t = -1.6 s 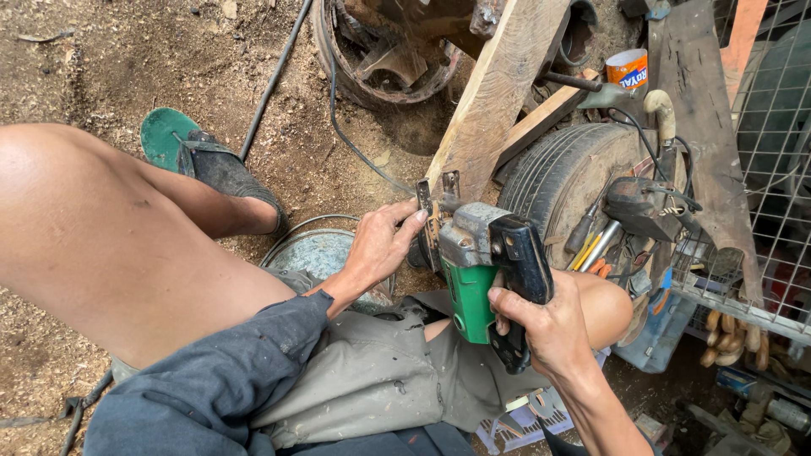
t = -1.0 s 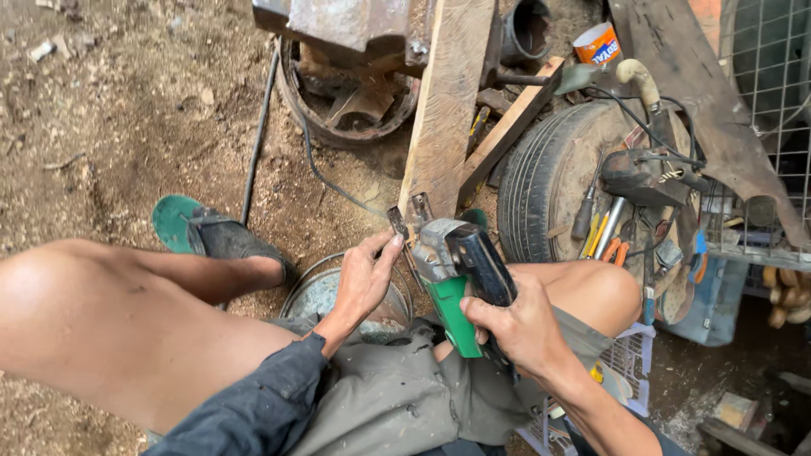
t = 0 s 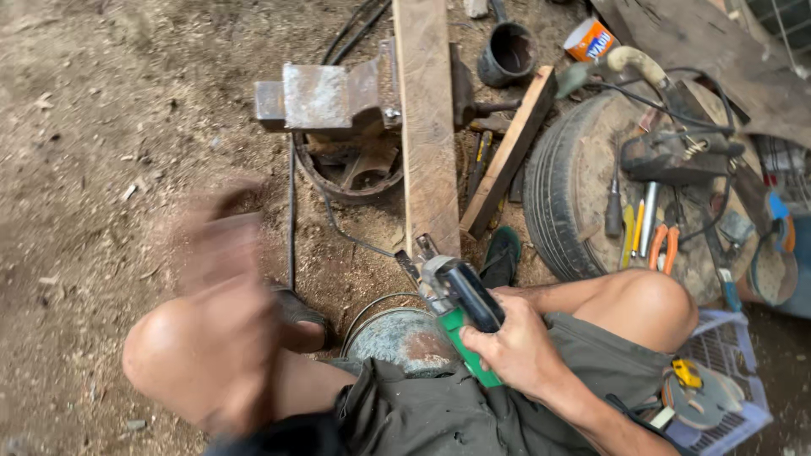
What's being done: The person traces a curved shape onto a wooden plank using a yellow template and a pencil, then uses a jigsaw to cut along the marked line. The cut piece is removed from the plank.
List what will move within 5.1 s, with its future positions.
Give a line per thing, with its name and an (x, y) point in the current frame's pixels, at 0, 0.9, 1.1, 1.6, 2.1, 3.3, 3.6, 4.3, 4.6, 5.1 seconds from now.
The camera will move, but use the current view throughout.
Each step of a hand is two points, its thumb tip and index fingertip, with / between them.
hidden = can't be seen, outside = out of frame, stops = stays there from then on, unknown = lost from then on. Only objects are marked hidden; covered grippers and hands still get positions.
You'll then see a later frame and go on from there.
green and black jigsaw: (459, 307) (449, 285) (452, 313) (459, 325) (454, 321) (458, 322) (456, 323) stops
left hand: (333, 237)/(336, 229) (371, 235)/(367, 225) (349, 230)/(344, 219) (398, 297)/(392, 279) (396, 290)/(389, 280) (396, 290)/(392, 277) (394, 289)/(391, 275) (389, 288)/(385, 279) stops
right hand: (460, 333)/(465, 331) (455, 334)/(459, 321) (453, 351)/(453, 341) (468, 353)/(471, 349) (464, 355)/(468, 356) (473, 353)/(479, 357) (472, 353)/(479, 355) (466, 356)/(470, 358) stops

